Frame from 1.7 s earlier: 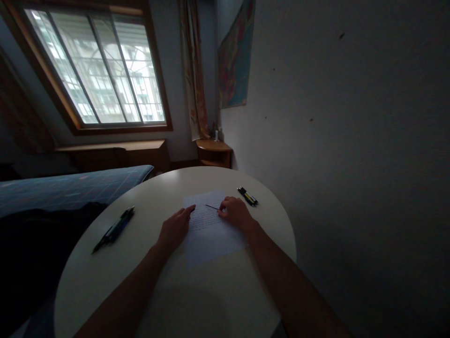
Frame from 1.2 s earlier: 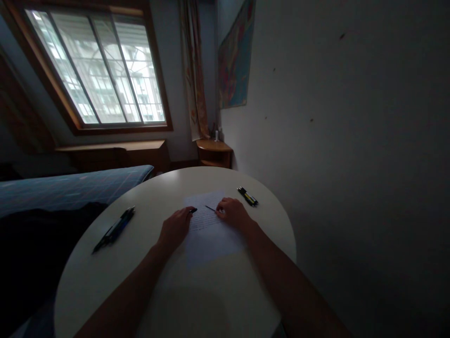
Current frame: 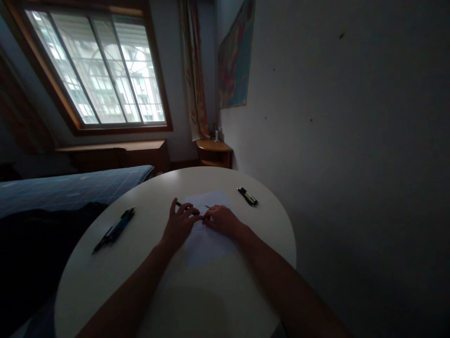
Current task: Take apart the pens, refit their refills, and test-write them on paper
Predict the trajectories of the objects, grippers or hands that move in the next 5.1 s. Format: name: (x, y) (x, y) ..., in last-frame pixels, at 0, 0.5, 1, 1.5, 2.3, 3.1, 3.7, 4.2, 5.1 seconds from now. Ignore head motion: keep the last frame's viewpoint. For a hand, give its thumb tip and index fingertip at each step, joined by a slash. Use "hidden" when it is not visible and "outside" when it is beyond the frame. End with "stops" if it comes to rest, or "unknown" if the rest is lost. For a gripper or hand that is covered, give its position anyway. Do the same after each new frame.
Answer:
dark green pen barrel: (188, 210) (190, 213) (190, 210) (193, 211) stops
left hand: (192, 218)/(203, 219) (191, 218)/(200, 220) (192, 217)/(200, 216) (186, 216)/(195, 209) (193, 220)/(199, 214) (195, 220)/(200, 218) (195, 221)/(200, 220) (195, 219)/(200, 219) (193, 221)/(197, 215)
right hand: (204, 223)/(205, 220) (205, 223)/(203, 220) (205, 222)/(204, 220) (211, 213)/(210, 212) (212, 214)/(209, 213) (209, 215)/(209, 215) (211, 217)/(209, 206) (208, 223)/(213, 201) (206, 220)/(214, 202)

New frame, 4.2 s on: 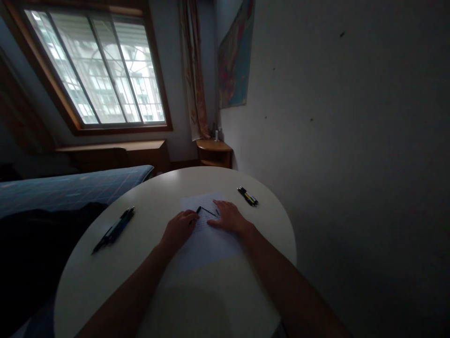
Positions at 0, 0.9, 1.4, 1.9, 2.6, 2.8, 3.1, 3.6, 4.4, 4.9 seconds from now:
left hand: (195, 219)/(200, 219) (193, 221)/(197, 215) (193, 216)/(196, 212) (185, 219)/(185, 211) (186, 219)/(185, 211) (185, 219)/(185, 211) (185, 219)/(186, 211) (193, 218)/(192, 212) (185, 218)/(190, 211) (185, 216)/(191, 213)
right hand: (208, 223)/(213, 201) (207, 220)/(214, 202) (206, 220)/(213, 202) (213, 220)/(221, 202) (212, 220)/(221, 202) (213, 220)/(220, 202) (213, 220)/(220, 203) (213, 220)/(220, 202) (211, 217)/(205, 218) (212, 211)/(208, 211)

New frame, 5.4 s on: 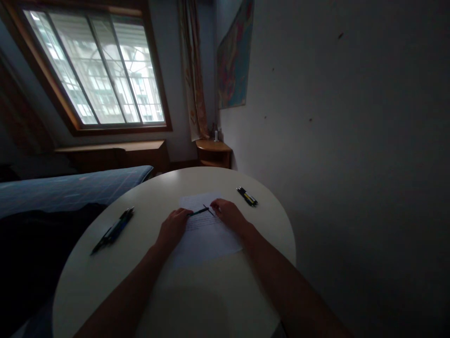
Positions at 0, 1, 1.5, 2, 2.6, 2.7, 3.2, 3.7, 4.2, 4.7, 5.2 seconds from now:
dark green pen barrel: (199, 212) (201, 212) (200, 210) (198, 207) (192, 204) (192, 205) (190, 206) stops
thin pen refill: (209, 210) (209, 210) (209, 210) (209, 210) (208, 210) (206, 212) (204, 215) (208, 200) stops
left hand: (186, 215)/(192, 213) (188, 217)/(194, 214) (188, 216)/(195, 212) (187, 215)/(193, 210) (188, 213)/(192, 206) (188, 215)/(191, 207) (188, 215)/(190, 209) (185, 213)/(187, 207) stops
right hand: (214, 208)/(210, 207) (214, 209)/(206, 205) (214, 207)/(206, 202) (213, 209)/(208, 202) (211, 216)/(211, 214) (212, 215)/(211, 214) (212, 211)/(211, 212) (216, 203)/(212, 201) stops

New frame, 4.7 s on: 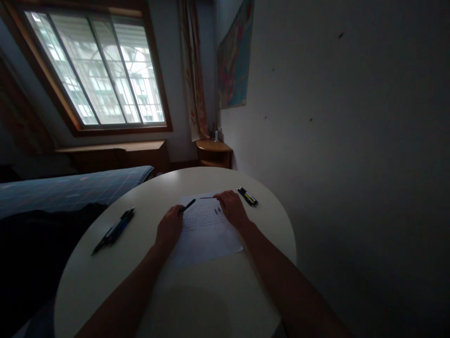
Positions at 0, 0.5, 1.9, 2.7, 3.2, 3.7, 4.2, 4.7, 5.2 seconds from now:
dark green pen barrel: (188, 206) (188, 207) (198, 209) stops
left hand: (180, 214)/(184, 209) (180, 214)/(184, 209) (188, 215)/(193, 211) stops
right hand: (218, 199)/(213, 198) (218, 200)/(214, 199) (211, 209)/(208, 203) (211, 207)/(210, 206) (212, 208)/(210, 207) (217, 208)/(213, 202) (216, 213)/(214, 208) (215, 214)/(213, 210) (211, 219)/(211, 214)

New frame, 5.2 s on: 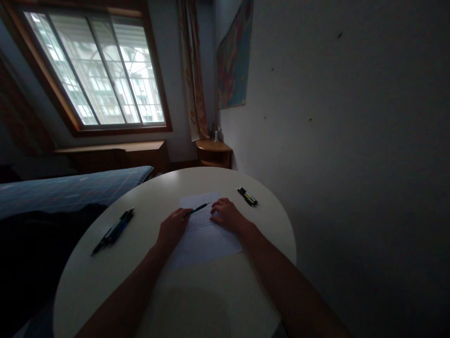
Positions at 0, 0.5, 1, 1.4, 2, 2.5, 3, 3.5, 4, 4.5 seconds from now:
right hand: (211, 220)/(211, 214) (212, 215)/(211, 209) (215, 208)/(214, 203) (215, 203)/(215, 202) (216, 202)/(214, 202) (215, 204)/(213, 202) (215, 204)/(212, 203) (213, 206)/(210, 204) stops

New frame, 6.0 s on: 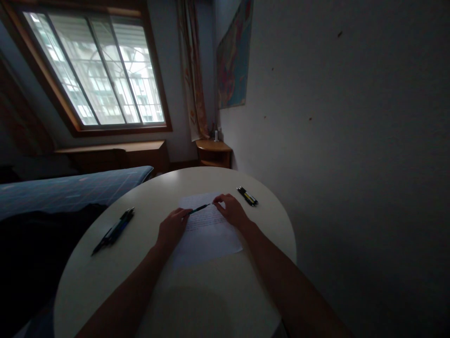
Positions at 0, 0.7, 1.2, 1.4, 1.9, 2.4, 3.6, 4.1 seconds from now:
small pen tip cone: (214, 202) (213, 205) (212, 206) stops
right hand: (216, 204)/(213, 203) (214, 206)/(212, 204) (214, 208)/(212, 206) (213, 208)/(210, 207) (213, 209)/(210, 208) (214, 209)/(211, 207) (213, 210)/(215, 219) (213, 208)/(215, 213)

